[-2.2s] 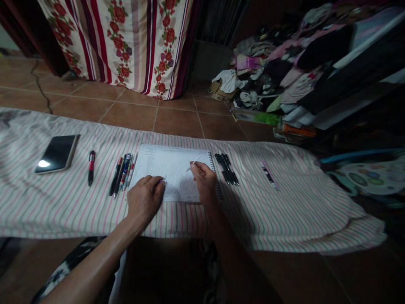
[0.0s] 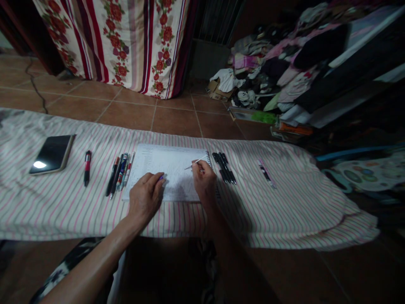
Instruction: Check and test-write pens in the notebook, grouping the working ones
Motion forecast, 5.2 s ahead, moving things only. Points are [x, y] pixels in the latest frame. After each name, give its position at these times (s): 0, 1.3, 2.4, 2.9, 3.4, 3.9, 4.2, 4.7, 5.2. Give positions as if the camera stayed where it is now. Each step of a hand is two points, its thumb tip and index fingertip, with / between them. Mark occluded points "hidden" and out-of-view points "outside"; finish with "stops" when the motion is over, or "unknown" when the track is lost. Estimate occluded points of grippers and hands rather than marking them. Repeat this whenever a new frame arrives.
purple pen barrel: [162, 177] [159, 174] [182, 180] [182, 179] [176, 178] [173, 176] [170, 174] [165, 180] [163, 179]
left hand: [162, 180]/[164, 175] [159, 177]/[163, 172] [179, 184]/[182, 178] [180, 181]/[181, 181] [177, 178]/[177, 165] [172, 174]/[173, 169] [169, 173]/[168, 168] [162, 178]/[164, 176] [161, 183]/[164, 177]
right hand: [196, 164]/[192, 164] [181, 171]/[176, 169] [188, 169]/[179, 174] [187, 172]/[180, 175] [186, 173]/[181, 175] [185, 179]/[182, 177] [186, 179]/[183, 175] [190, 171]/[189, 168] [190, 171]/[188, 168]

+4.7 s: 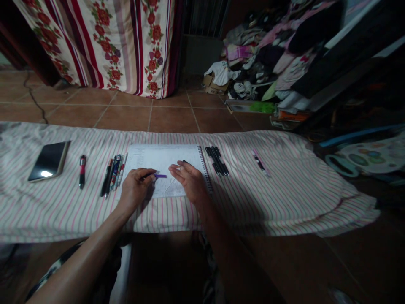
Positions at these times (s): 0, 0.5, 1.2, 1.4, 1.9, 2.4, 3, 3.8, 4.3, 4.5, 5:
thin white ink refill: hidden hidden hidden [170, 182] [176, 177] [175, 178] [177, 181] [180, 161] [179, 161] [179, 161] [177, 164]
left hand: [153, 175]/[156, 173] [153, 180]/[157, 174] [162, 180]/[165, 173] [168, 181]/[170, 177] [161, 181]/[162, 182] [165, 192]/[166, 193] [161, 191]/[163, 192] [168, 183]/[165, 181] stops
right hand: [180, 166]/[179, 164] [180, 166]/[179, 164] [173, 169]/[176, 158] [170, 173]/[172, 161] [183, 171]/[181, 169] [180, 173]/[182, 177] [178, 176]/[180, 179] [179, 160]/[180, 163] [177, 161]/[177, 162] [177, 162]/[177, 162] [174, 165]/[174, 165]

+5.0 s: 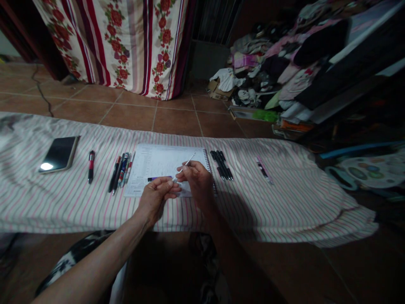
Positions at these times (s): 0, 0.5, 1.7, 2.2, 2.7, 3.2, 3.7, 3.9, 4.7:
thin white ink refill: [186, 165] [187, 169] [186, 171] [185, 171] [184, 172] [181, 172] [184, 171] stops
right hand: [184, 166]/[183, 166] [181, 171]/[183, 170] [179, 175]/[177, 175] [179, 175]/[177, 175] [178, 175]/[176, 176] [174, 175]/[170, 177] [178, 173]/[176, 175] stops

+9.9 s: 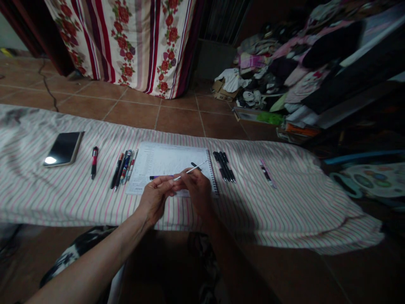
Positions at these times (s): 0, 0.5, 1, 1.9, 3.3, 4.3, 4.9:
purple pen barrel: [159, 177] [159, 177] [159, 177] [159, 177] [172, 182] stops
left hand: [177, 181]/[174, 179] [176, 181]/[171, 181] [175, 181]/[171, 179] [171, 180]/[172, 183] [168, 182]/[170, 182] [170, 182]/[172, 182] [173, 183]/[174, 184]
right hand: [182, 172]/[182, 175] [182, 172]/[182, 175] [184, 171]/[183, 174] [189, 168]/[189, 171] [189, 168]/[189, 171] [181, 174]/[180, 176] [180, 174]/[170, 170]

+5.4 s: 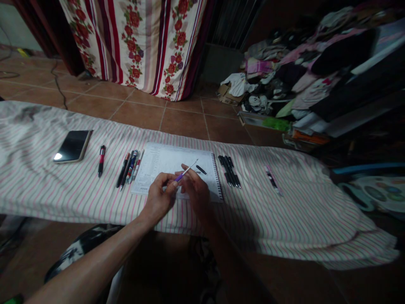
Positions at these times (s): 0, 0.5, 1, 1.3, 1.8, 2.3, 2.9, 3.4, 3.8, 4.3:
left hand: [177, 182]/[178, 181] [177, 184]/[178, 183] [179, 184]/[179, 185] [182, 186]/[180, 187] [185, 187]/[180, 188] [186, 184]/[183, 185] [186, 183]/[186, 181] [184, 182]/[183, 180] [181, 180]/[183, 182] [181, 181]/[183, 185]
right hand: [184, 176]/[181, 166] [193, 172]/[184, 174] [192, 174]/[186, 180] [192, 173]/[184, 176] [192, 173]/[183, 177] [189, 174]/[180, 175] [189, 174]/[180, 175] [185, 173]/[176, 174] [182, 174]/[174, 176] [180, 175]/[173, 178]

